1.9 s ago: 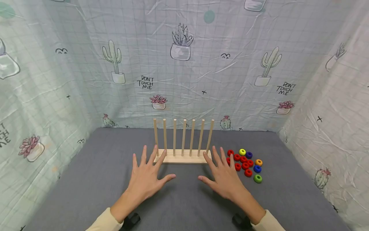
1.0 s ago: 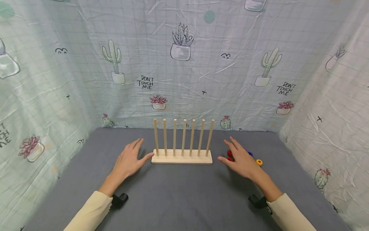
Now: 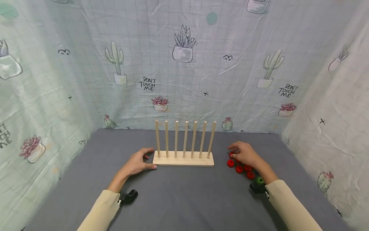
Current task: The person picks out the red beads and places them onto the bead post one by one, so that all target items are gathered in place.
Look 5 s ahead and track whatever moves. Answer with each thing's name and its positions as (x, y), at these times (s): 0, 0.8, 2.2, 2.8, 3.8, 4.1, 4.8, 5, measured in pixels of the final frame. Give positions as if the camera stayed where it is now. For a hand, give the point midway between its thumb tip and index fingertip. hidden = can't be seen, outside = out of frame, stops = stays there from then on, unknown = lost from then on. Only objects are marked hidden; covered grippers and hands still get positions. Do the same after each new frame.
red bead: (232, 154) (232, 154) (225, 150) (215, 147) (202, 143) (199, 141) (192, 137) (189, 136)
right hand: (229, 153) (230, 155) (223, 150) (213, 149) (200, 145) (197, 143) (189, 140) (187, 139)

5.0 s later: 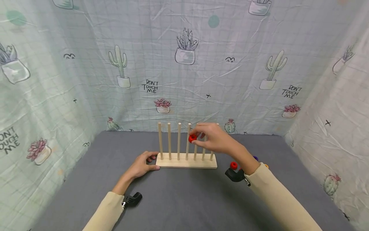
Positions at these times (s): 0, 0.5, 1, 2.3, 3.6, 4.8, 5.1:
red bead: (192, 138) (186, 135) (180, 131) (166, 122) (160, 120) stops
right hand: (190, 141) (183, 137) (178, 132) (162, 124) (157, 121) stops

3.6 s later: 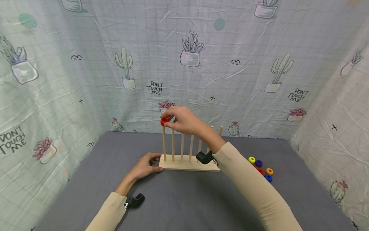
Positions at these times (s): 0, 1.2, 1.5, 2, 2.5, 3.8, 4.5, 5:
red bead: (164, 121) (163, 123) (164, 124) (163, 124) (164, 125) (165, 159) stops
right hand: (161, 122) (160, 123) (160, 123) (160, 124) (160, 126) (165, 124) (177, 134) (188, 144)

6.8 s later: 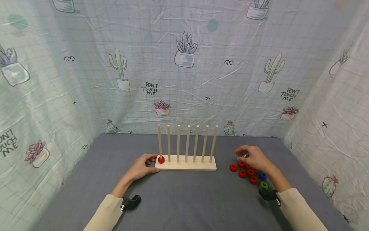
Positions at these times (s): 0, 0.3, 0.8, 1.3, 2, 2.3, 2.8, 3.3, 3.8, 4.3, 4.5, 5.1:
red bead: (241, 164) (241, 164) (241, 164) (241, 163) (240, 162) (240, 162) (239, 159) (236, 156) (231, 155) (227, 155) (224, 155) (215, 154)
right hand: (236, 156) (239, 161) (240, 162) (240, 163) (239, 163) (238, 163) (237, 159) (234, 158) (230, 157) (225, 157) (222, 157) (213, 156)

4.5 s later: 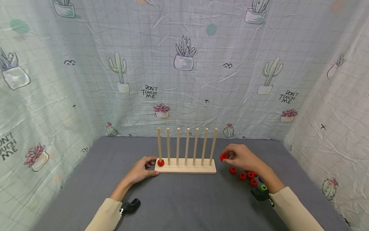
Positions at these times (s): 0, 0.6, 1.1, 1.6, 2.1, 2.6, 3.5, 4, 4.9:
red bead: (224, 158) (214, 157) (209, 156) (205, 156) (199, 155) (195, 153) (187, 149) (182, 147) (174, 139)
right hand: (222, 160) (213, 158) (207, 158) (202, 158) (197, 158) (193, 155) (185, 151) (179, 149) (171, 141)

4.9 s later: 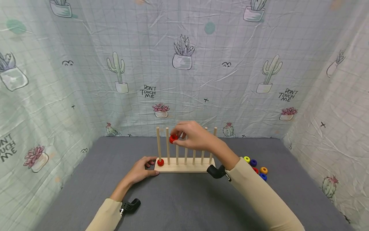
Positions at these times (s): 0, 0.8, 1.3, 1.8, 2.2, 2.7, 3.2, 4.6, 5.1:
red bead: (174, 139) (166, 132) (162, 129) (160, 127) stops
right hand: (171, 141) (164, 133) (159, 130) (157, 128) (155, 127) (155, 126) (154, 126) (154, 128) (154, 129)

